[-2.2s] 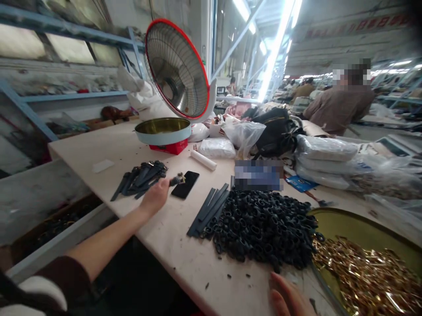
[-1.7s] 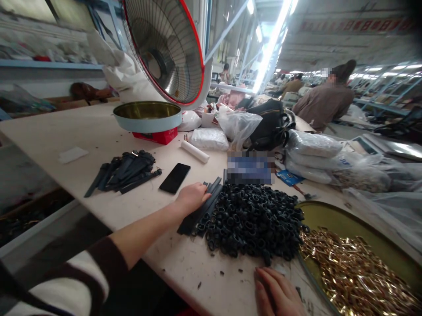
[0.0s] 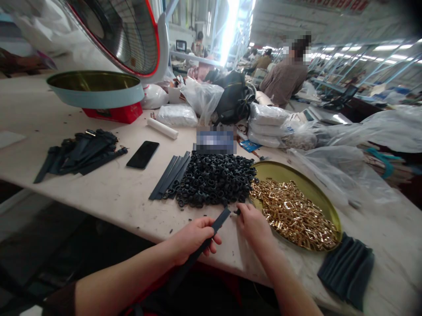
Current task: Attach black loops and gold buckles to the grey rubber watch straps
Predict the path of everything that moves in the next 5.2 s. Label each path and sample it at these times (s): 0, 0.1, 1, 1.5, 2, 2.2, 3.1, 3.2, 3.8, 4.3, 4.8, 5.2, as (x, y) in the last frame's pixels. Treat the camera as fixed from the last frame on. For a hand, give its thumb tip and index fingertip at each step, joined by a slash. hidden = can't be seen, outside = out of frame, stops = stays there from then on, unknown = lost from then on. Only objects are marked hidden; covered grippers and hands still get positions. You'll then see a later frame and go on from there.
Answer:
grey rubber watch strap: (203, 246) (204, 247) (217, 246) (214, 246) (222, 235) (224, 231) (226, 225) (224, 227) (213, 236) (209, 237) (210, 253) (209, 278)
black loop: (237, 212) (235, 218) (231, 247) (223, 246) (228, 233) (218, 234) hidden hidden hidden hidden hidden hidden
gold buckle: hidden hidden hidden hidden hidden hidden (256, 224) (238, 240) (225, 229) (216, 233) (206, 252) (209, 274)
left hand: (216, 235)/(221, 231) (215, 237)/(220, 234) (220, 249)/(214, 258) (217, 247)/(214, 259) (222, 242)/(226, 233) (220, 240)/(223, 219) (235, 237)/(229, 241) (236, 237)/(228, 241) (212, 235)/(211, 246) (213, 243)/(213, 246) (211, 257)/(206, 263) (216, 288)/(206, 296)
right hand: (242, 214)/(236, 210) (241, 221)/(234, 215) (230, 247)/(230, 243) (226, 238)/(225, 237) (231, 229)/(227, 229) (228, 230)/(223, 231) (257, 216)/(254, 218) (240, 228)/(238, 231) (228, 227)/(224, 218) (218, 234)/(219, 228) (220, 246)/(215, 253) (217, 279)/(218, 280)

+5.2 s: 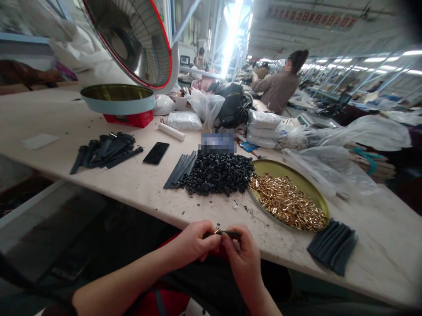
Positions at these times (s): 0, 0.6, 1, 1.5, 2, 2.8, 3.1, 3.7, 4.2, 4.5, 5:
grey rubber watch strap: (218, 233) (219, 209) (221, 196) (218, 221) (215, 232) (217, 217) (216, 218) (219, 242) (216, 253) (217, 242) (218, 236)
gold buckle: (218, 231) hidden hidden hidden hidden (223, 218) (226, 221) hidden hidden hidden hidden
black loop: hidden (244, 188) (235, 194) (229, 219) (221, 231) hidden hidden hidden hidden hidden hidden
left hand: (223, 237)/(216, 245) (222, 209)/(220, 217) (223, 195)/(221, 203) (220, 222)/(218, 229) (220, 235)/(225, 233) (220, 215)/(216, 213) (221, 216)/(217, 218) (219, 251)/(224, 241) (215, 260)/(222, 253) (216, 247)/(211, 258) (217, 239)/(211, 250)
right hand: (224, 234)/(224, 236) (243, 189)/(242, 190) (237, 193)/(234, 192) (232, 215)/(224, 214) (225, 228)/(223, 225) (222, 220)/(220, 218) (223, 218)/(228, 220) (227, 240)/(225, 239) (224, 253)/(220, 255) (225, 242)/(222, 241) (227, 237)/(220, 232)

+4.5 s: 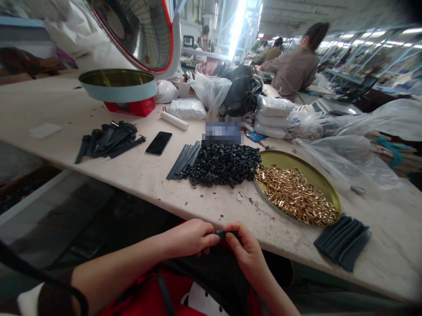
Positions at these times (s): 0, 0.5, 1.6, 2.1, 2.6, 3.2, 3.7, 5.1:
grey rubber watch strap: (218, 234) (219, 228) (212, 200) stops
grey rubber watch strap: hidden hidden (193, 148) (201, 192) (208, 216) (216, 215) (228, 198) (218, 207)
black loop: hidden hidden hidden (233, 183) (234, 204) (229, 210) (226, 199) hidden
left hand: (218, 240)/(212, 250) (218, 231)/(212, 242) (185, 157)/(185, 157) (207, 200)/(208, 199) (214, 217)/(216, 227) (217, 218)/(211, 233) (230, 193)/(230, 195) (227, 211)/(222, 216)
right hand: (227, 235)/(224, 233) (229, 229)/(222, 224) (237, 181)/(236, 180) (232, 180)/(232, 182) (237, 199)/(232, 208) (227, 207)/(221, 211) (233, 194)/(229, 200) (228, 209)/(226, 214)

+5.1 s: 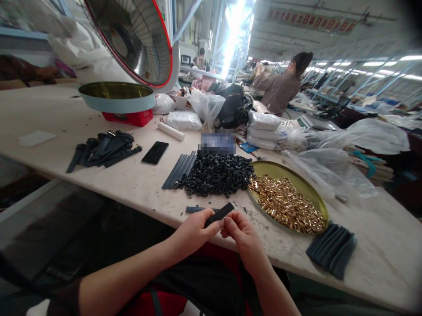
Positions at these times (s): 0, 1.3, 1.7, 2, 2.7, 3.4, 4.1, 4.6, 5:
grey rubber watch strap: (215, 217) (213, 223) (217, 229) (218, 238) (216, 229) (217, 226) (219, 202) (221, 204) (219, 218)
gold buckle: (223, 223) (217, 220) (214, 229) (215, 236) (215, 227) (216, 225) hidden hidden hidden
black loop: hidden hidden hidden hidden hidden hidden (236, 187) (230, 208) (230, 216)
left hand: (224, 221)/(219, 226) (217, 227)/(220, 231) (217, 233)/(213, 242) (219, 241)/(214, 250) (216, 232)/(212, 243) (220, 230)/(212, 237) (221, 202)/(220, 209) (225, 205)/(223, 211) (220, 220)/(219, 226)
right hand: (225, 219)/(222, 223) (220, 219)/(216, 218) (224, 227)/(219, 232) (226, 235)/(223, 241) (220, 229)/(218, 229) (218, 227)/(221, 229) (236, 189)/(234, 186) (230, 206)/(235, 209) (235, 212)/(231, 217)

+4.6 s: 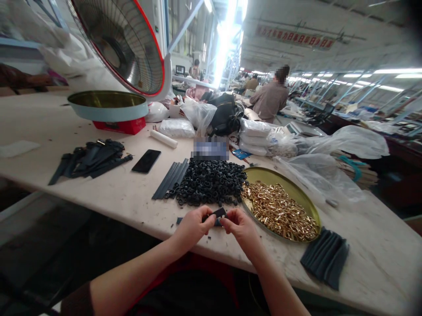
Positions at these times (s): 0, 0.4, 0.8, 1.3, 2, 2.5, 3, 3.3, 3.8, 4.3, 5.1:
grey rubber watch strap: (212, 216) (209, 231) (205, 241) (204, 223) (207, 229) (214, 250) (212, 261) (210, 258) (208, 257) (207, 261) (201, 254)
gold buckle: hidden hidden hidden hidden (223, 222) (231, 246) hidden hidden hidden hidden (218, 254)
black loop: (221, 219) (221, 229) (210, 239) hidden hidden hidden hidden hidden hidden hidden hidden
left hand: (216, 217)/(214, 223) (210, 234)/(209, 240) (203, 242)/(199, 252) (204, 226)/(208, 219) (212, 232)/(211, 233) (217, 261)/(224, 249) (210, 271)/(217, 255) (209, 262)/(211, 267) (206, 263)/(210, 268) (204, 269)/(214, 262) (206, 263)/(210, 247)
right hand: (221, 218)/(226, 221) (225, 224)/(222, 230) (213, 234)/(216, 237) (221, 219)/(214, 223) (218, 223)/(218, 231) (222, 244)/(220, 242) (217, 259)/(216, 260) (215, 255)/(214, 257) (213, 256)/(212, 260) (211, 262)/(210, 267) (210, 251)/(208, 250)

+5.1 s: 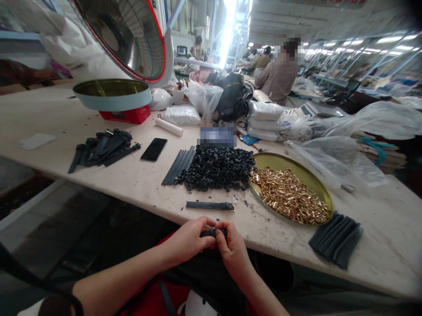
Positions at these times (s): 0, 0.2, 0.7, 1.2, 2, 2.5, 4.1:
grey rubber watch strap: (210, 233) (210, 232) (213, 238) (214, 239) (218, 222) (221, 221) hidden
gold buckle: (226, 233) (229, 232) (232, 240) (232, 248) (235, 228) (234, 232) hidden
left hand: (215, 240)/(218, 227) (213, 237)/(219, 223) (211, 242)/(209, 253) (212, 247)/(211, 254) (220, 227)/(216, 234) (222, 226)/(223, 231) (174, 162)/(169, 164)
right hand: (218, 230)/(216, 229) (218, 228)/(217, 229) (222, 238)/(217, 232) (222, 243)/(216, 233) (227, 224)/(222, 215) (226, 226)/(223, 214) (217, 210)/(218, 204)

